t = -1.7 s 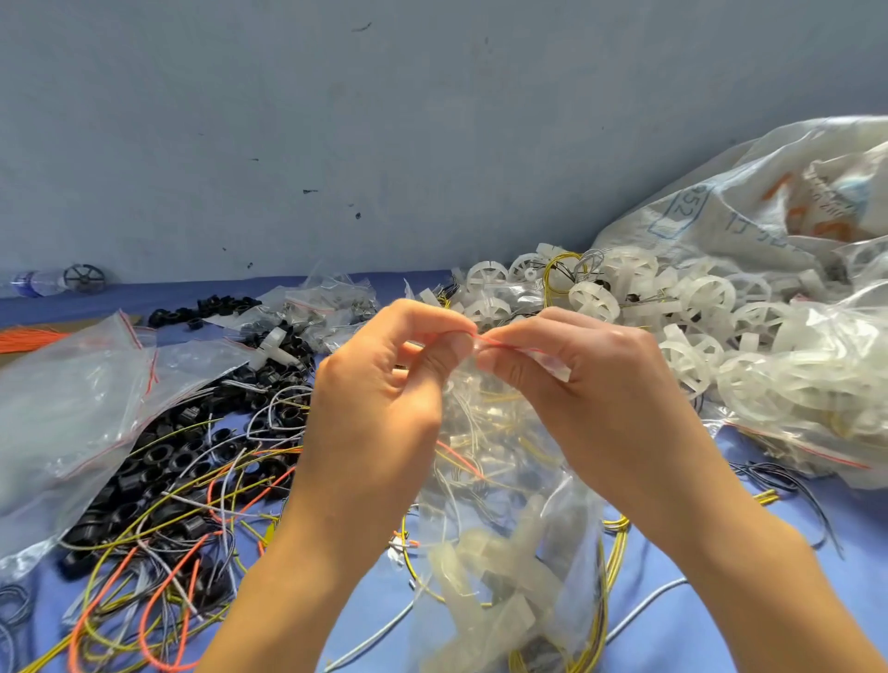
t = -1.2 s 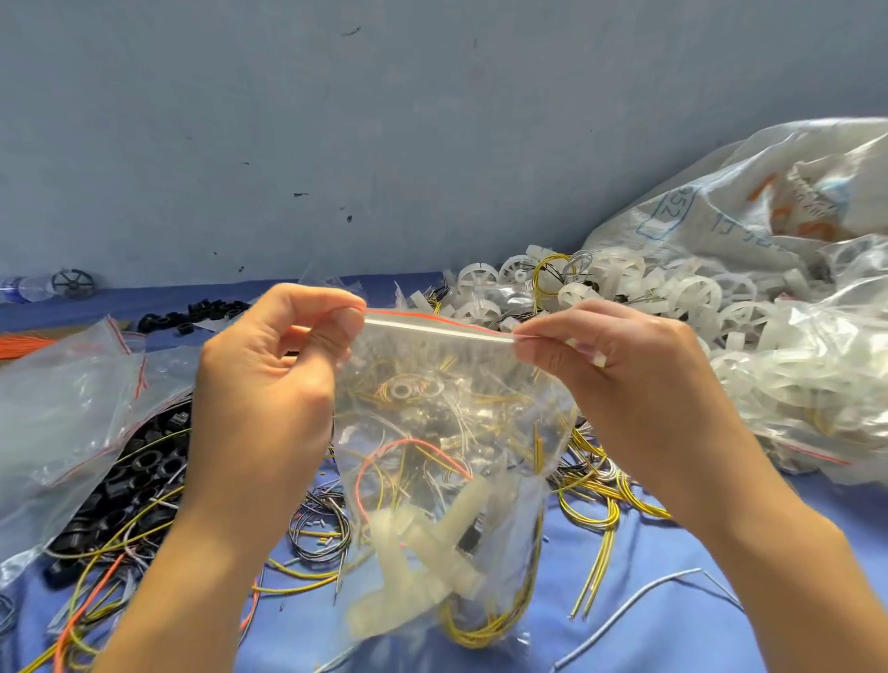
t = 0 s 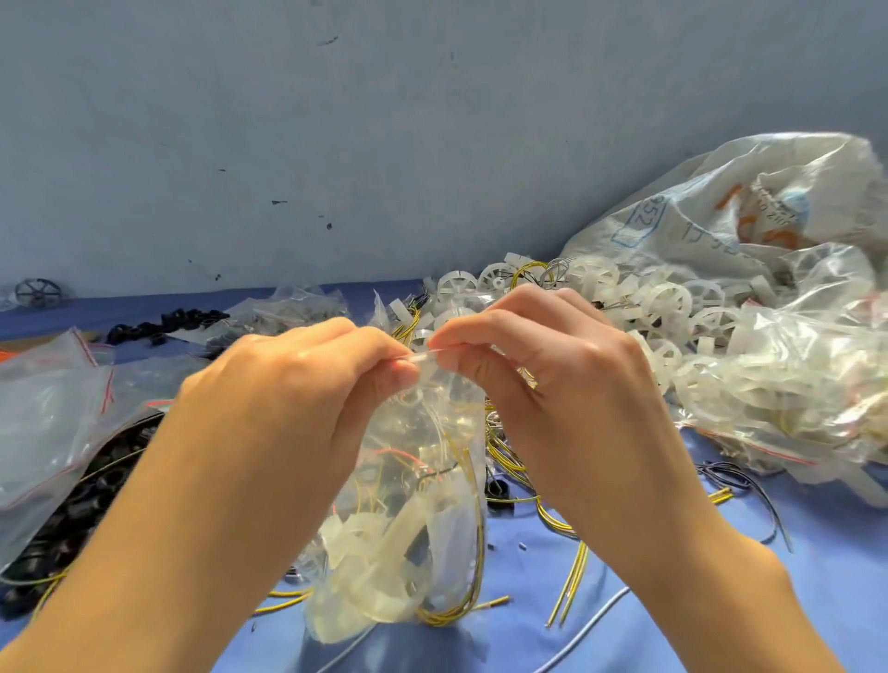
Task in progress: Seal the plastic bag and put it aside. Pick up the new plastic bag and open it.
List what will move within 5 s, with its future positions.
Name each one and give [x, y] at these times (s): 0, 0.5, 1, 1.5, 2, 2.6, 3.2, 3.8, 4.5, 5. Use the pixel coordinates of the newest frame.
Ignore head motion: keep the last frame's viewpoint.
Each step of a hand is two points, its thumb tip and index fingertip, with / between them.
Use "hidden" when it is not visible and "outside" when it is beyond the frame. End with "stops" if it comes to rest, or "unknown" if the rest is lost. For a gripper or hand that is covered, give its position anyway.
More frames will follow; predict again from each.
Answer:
filled zip bag of parts: [402, 500] [412, 460] [553, 410] outside outside outside outside stops
clear zip bag with red seal: hidden hidden hidden hidden hidden hidden hidden outside outside [25, 350]
left hand: [412, 361]/[411, 368] [263, 357]/[273, 324] [479, 173]/[487, 167] outside outside outside [422, 316]/[422, 331] outside/[30, 481] [71, 480]/[90, 463] [127, 304]/[159, 292]
right hand: [452, 339]/[438, 341] [544, 327]/[528, 318] outside outside outside outside [513, 294]/[509, 287] [263, 459]/[268, 433] [295, 453]/[291, 427] [320, 409]/[317, 397]

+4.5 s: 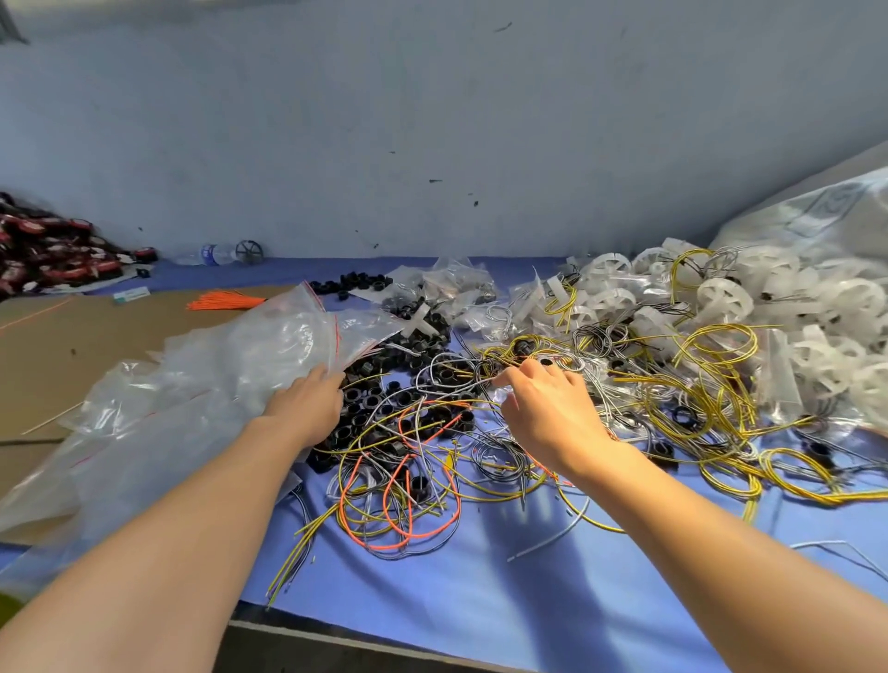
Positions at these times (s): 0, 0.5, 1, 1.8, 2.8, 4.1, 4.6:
clear zip bag with red seal: [277, 358] [364, 297] [586, 363] [579, 412] [829, 526] [858, 536] [858, 536]
left hand: [335, 390]/[338, 381] [418, 270]/[426, 262] [481, 411]/[488, 396] [490, 402]/[495, 409] [654, 469]/[665, 475] [701, 471]/[680, 473] [606, 364]/[567, 363]
right hand: [506, 392]/[495, 373] [528, 361]/[519, 352] [671, 366]/[637, 380] [654, 388]/[652, 417] [713, 447]/[702, 432] [726, 452]/[698, 443] [749, 400]/[721, 405]

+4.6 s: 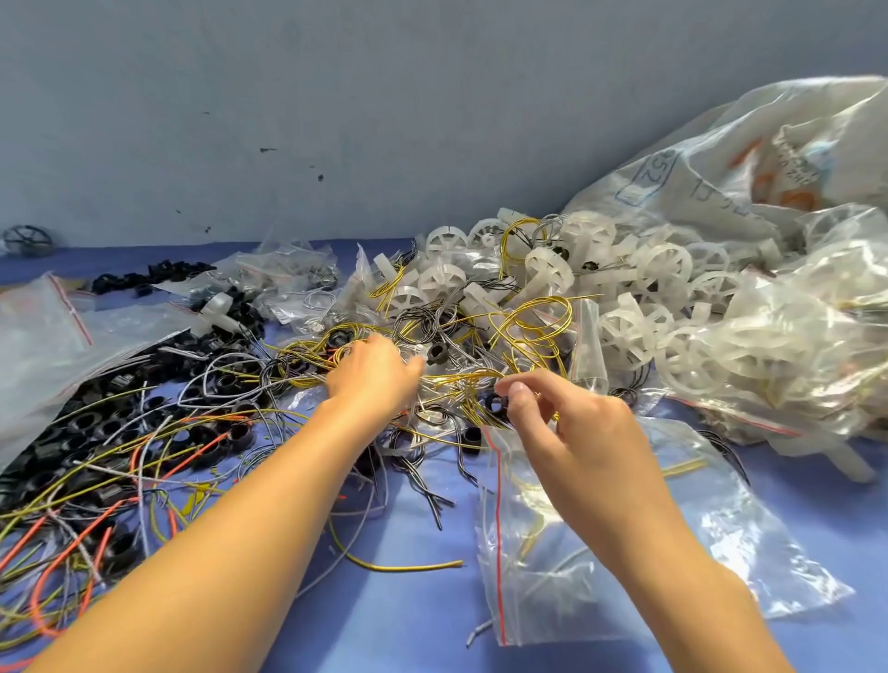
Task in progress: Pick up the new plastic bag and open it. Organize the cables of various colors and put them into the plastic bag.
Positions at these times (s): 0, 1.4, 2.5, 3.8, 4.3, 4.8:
clear zip bag with red seal: [652, 534] [652, 534] [652, 534] [559, 580] [549, 566] [516, 542]
white cable coil: hidden [361, 398] [383, 362] hidden hidden hidden
left hand: [417, 352]/[380, 355] [337, 374]/[342, 386] [380, 392]/[410, 406] unknown
right hand: [516, 386]/[498, 394] [415, 432]/[390, 382] [400, 371]/[394, 378] [379, 513]/[345, 501] [542, 363]/[516, 353] [537, 393]/[518, 386]

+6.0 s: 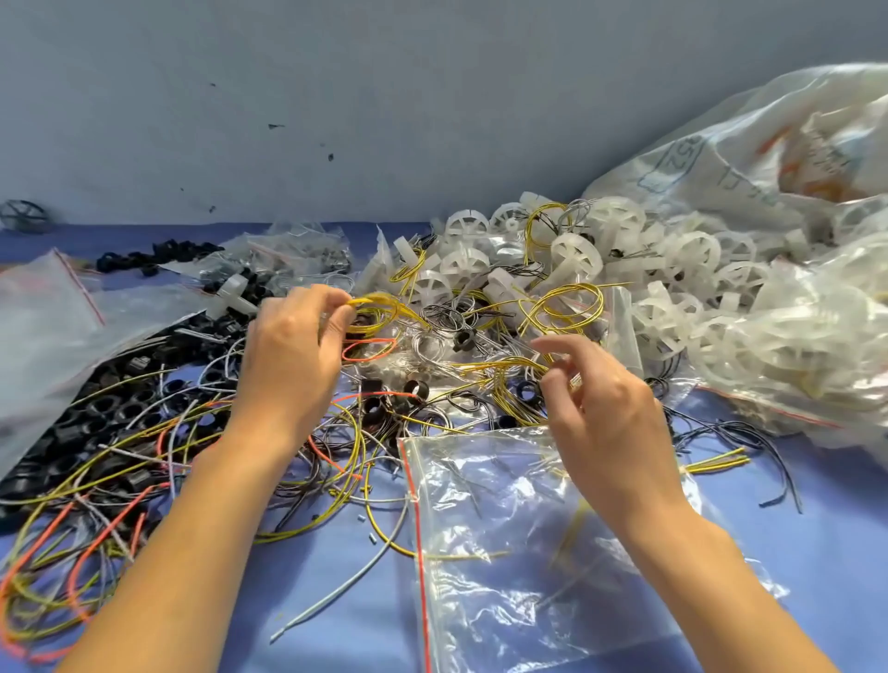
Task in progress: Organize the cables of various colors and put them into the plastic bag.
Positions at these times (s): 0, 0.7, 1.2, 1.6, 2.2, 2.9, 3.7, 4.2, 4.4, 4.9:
clear zip bag with red seal: [569, 548] [569, 548] [569, 548] [569, 548] [569, 548] [569, 548] [582, 569] [588, 578] [576, 571] [546, 523]
yellow cable coil: [377, 314] [421, 352] [482, 330] [488, 345] [492, 380] [327, 430] hidden hidden hidden [634, 463]
left hand: [349, 308]/[347, 301] [386, 319]/[396, 310] [448, 333]/[465, 353] [439, 340]/[461, 373] [440, 399]/[436, 401] [279, 450]/[290, 490] [433, 518]/[475, 540] unknown
right hand: [551, 367]/[531, 346] [476, 350]/[450, 396] [452, 403]/[421, 391] [446, 406]/[434, 391] [505, 359]/[485, 390] [468, 460]/[387, 453] [449, 467]/[428, 477] [454, 467]/[414, 466] [509, 405]/[485, 391] [536, 409]/[511, 400]

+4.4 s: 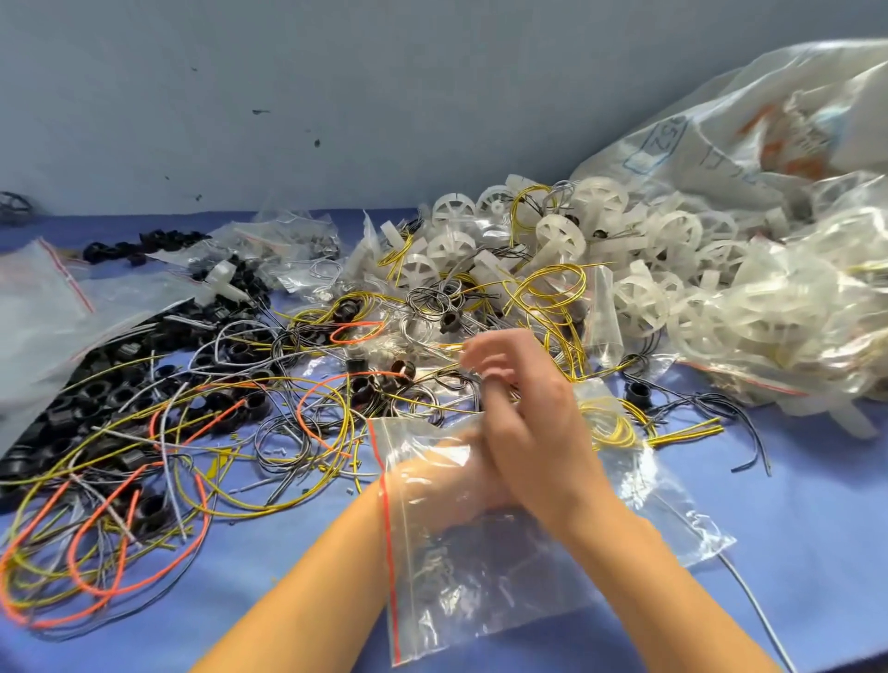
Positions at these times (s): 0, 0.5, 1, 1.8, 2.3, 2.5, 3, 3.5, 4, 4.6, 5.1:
clear zip bag with red seal: [541, 520] [519, 484] [518, 515] stops
white cable coil: [610, 430] [607, 428] [589, 424] [589, 424] [589, 424] hidden hidden hidden hidden hidden hidden
black cable coil: hidden hidden hidden [301, 270] [397, 307] [413, 292] [430, 282] [444, 263] [452, 301] [391, 313] [397, 327]
small orange cable loop: [358, 332] [358, 332] [358, 332] [354, 311] [416, 410] [412, 412] [445, 400] [420, 398] [420, 395] hidden hidden
right hand: [489, 378]/[464, 364] [518, 385]/[494, 376] [436, 390]/[416, 378] [461, 349]/[432, 321] [413, 335]/[400, 337] [431, 318]/[407, 324] [447, 306]/[428, 304] [448, 294]/[430, 293] [447, 308]/[435, 297] [422, 340]/[393, 348] [445, 342]/[431, 358]

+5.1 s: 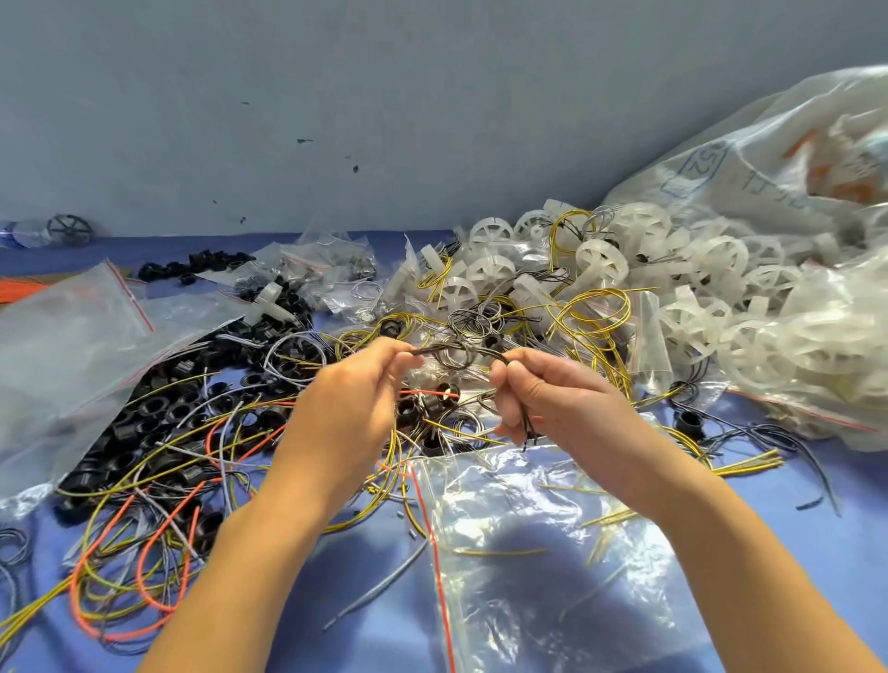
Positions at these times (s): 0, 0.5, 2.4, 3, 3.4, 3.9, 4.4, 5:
clear zip bag with red seal: [590, 555] [590, 555] [593, 548] [556, 533] [542, 515] [531, 534] stops
yellow cable coil: [680, 450] [680, 450] [662, 475] [661, 479] [664, 480] [602, 490] stops
black cable coil: [458, 354] [460, 329] hidden hidden hidden [560, 479] stops
white plastic wheel: hidden hidden hidden hidden hidden hidden [549, 289] [544, 307]
left hand: [407, 356]/[419, 360] [457, 361]/[492, 357] unknown
right hand: [503, 369]/[490, 385] [456, 374]/[431, 359] [447, 462]/[433, 496] [577, 402]/[552, 401] [566, 393]/[536, 390] [648, 325]/[637, 311] [720, 327]/[715, 312] [544, 303]/[534, 282]

